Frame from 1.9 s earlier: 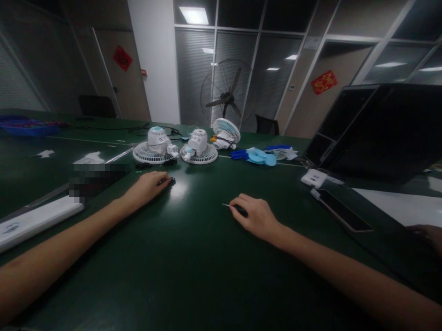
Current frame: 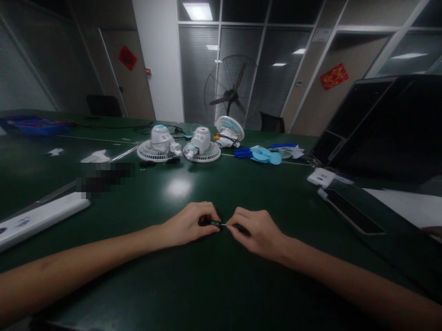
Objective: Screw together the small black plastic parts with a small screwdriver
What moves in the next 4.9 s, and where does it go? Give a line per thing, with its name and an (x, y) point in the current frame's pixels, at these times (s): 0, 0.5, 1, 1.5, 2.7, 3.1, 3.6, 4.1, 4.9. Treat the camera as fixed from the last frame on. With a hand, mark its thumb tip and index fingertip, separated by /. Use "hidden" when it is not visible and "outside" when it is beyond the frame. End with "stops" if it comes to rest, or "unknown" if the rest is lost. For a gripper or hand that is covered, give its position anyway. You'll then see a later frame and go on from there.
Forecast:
small black screwdriver: (240, 228) (241, 226) (248, 206) (247, 210) (245, 210) (244, 213) (241, 219) (244, 221) (239, 225)
small black plastic part: (215, 224) (219, 227) (203, 204) (171, 173) (172, 174) (186, 182) (220, 215) (223, 217) (219, 224)
left hand: (219, 231)/(219, 226) (220, 235)/(223, 227) (196, 205)/(204, 203) (167, 176)/(164, 172) (171, 174)/(171, 173) (183, 185)/(187, 182) (212, 218)/(223, 209) (213, 218)/(226, 210) (216, 229)/(225, 222)
right hand: (232, 229)/(229, 230) (229, 227)/(226, 229) (239, 207)/(236, 208) (238, 211)/(235, 210) (237, 211)/(233, 211) (236, 214)/(232, 213) (234, 219)/(229, 217) (237, 220)/(233, 220) (233, 227)/(227, 224)

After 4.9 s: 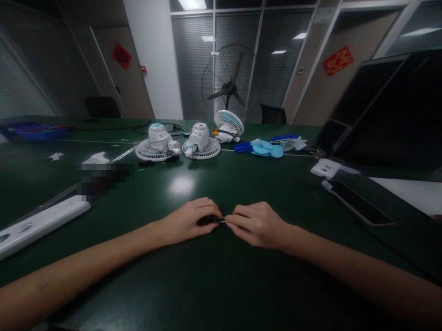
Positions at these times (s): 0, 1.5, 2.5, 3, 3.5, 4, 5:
small black screwdriver: (239, 223) (240, 217) (246, 207) (246, 208) (244, 206) (243, 208) (240, 208)
small black plastic part: (219, 222) (220, 216) (218, 219) (171, 175) (171, 176) (170, 177) (167, 178)
left hand: (216, 228)/(224, 221) (214, 225)/(223, 205) (212, 222)/(221, 215) (171, 177)/(174, 175) (171, 173)/(172, 176) (168, 174)/(173, 176) (164, 173)/(163, 172)
right hand: (232, 226)/(227, 223) (233, 216)/(229, 214) (238, 205)/(234, 205) (238, 208)/(233, 207) (237, 208)/(232, 207) (235, 207)/(230, 207) (233, 209)/(229, 208)

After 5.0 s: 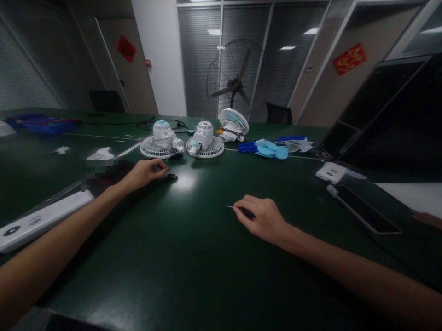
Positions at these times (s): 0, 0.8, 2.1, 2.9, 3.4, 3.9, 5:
small black screwdriver: (244, 211) (245, 212) (241, 231) (238, 222) (239, 230) (238, 230) (245, 220)
small black plastic part: (172, 177) (172, 179) (216, 224) (215, 224) (214, 224) (215, 226) (214, 260)
left hand: (169, 173)/(167, 171) (170, 177)/(173, 175) (214, 231)/(220, 224) (212, 232)/(220, 211) (210, 230)/(217, 219) (211, 232)/(215, 227) (207, 268)/(218, 263)
right hand: (238, 212)/(233, 211) (238, 212)/(234, 211) (232, 230)/(229, 229) (230, 223)/(227, 222) (231, 230)/(229, 230) (229, 229)/(227, 230) (236, 218)/(231, 219)

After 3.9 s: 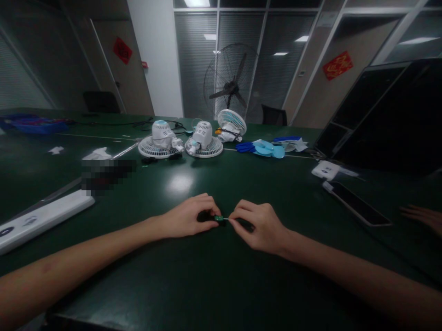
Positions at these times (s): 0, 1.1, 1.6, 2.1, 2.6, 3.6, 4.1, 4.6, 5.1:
small black screwdriver: (242, 222) (250, 212) (249, 215) (249, 215) (249, 215) (247, 215) (241, 219) (241, 221) (243, 227)
small black plastic part: (219, 220) (220, 251) (174, 172) (168, 170) (168, 169) (178, 175) (217, 216) (219, 220) (219, 222)
left hand: (216, 226)/(220, 220) (214, 258)/(225, 253) (175, 175)/(176, 171) (160, 171)/(168, 169) (167, 167)/(165, 165) (179, 177)/(179, 174) (213, 219)/(217, 214) (218, 225)/(222, 219) (219, 229)/(222, 224)
right hand: (233, 222)/(231, 223) (241, 210)/(236, 211) (239, 214)/(235, 215) (239, 214)/(234, 215) (239, 215)/(234, 215) (237, 214)/(233, 214) (234, 219)/(230, 219) (232, 221)/(228, 221) (232, 228)/(228, 227)

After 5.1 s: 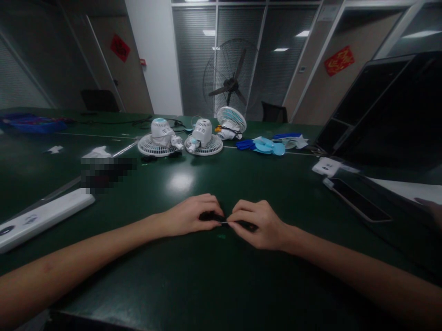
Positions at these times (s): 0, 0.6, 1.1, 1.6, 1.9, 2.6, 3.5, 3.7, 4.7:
small black screwdriver: (244, 224) (249, 211) (249, 214) (250, 214) (250, 215) (249, 215) (248, 214) (248, 215) (242, 213)
small black plastic part: (220, 220) (220, 236) (173, 171) (172, 171) (173, 171) (173, 171) (173, 171) (173, 170) (212, 203)
left hand: (219, 227)/(223, 221) (213, 240)/(224, 233) (174, 171)/(173, 167) (166, 169)/(172, 168) (168, 169)/(169, 169) (165, 171)/(163, 170) (172, 169)/(169, 169) (172, 170)/(169, 169) (204, 205)/(210, 204)
right hand: (233, 225)/(228, 224) (240, 211)/(236, 211) (239, 214)/(234, 213) (239, 215)/(234, 214) (239, 215)/(234, 214) (238, 216)/(234, 214) (238, 215)/(233, 214) (237, 216)/(233, 214) (234, 215)/(229, 213)

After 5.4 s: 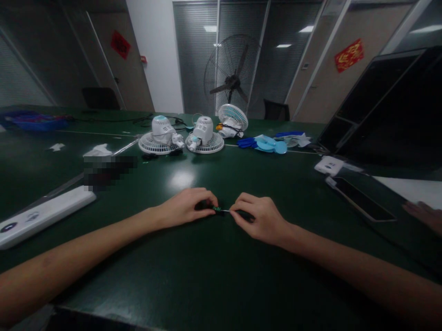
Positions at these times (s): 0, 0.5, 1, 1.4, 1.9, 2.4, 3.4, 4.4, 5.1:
small black screwdriver: (242, 213) (241, 216) (246, 208) (248, 207) (248, 207) (249, 208) (248, 208) (246, 210) (242, 213)
small black plastic part: (218, 211) (222, 214) (223, 213) (223, 216) (172, 169) (170, 169) (170, 170) (196, 186) (218, 208)
left hand: (212, 214)/(217, 208) (215, 219)/(221, 212) (216, 219)/(224, 204) (214, 222)/(223, 216) (172, 172)/(174, 167) (167, 166)/(169, 163) (169, 168)/(168, 167) (191, 187)/(194, 184) (212, 212)/(214, 208)

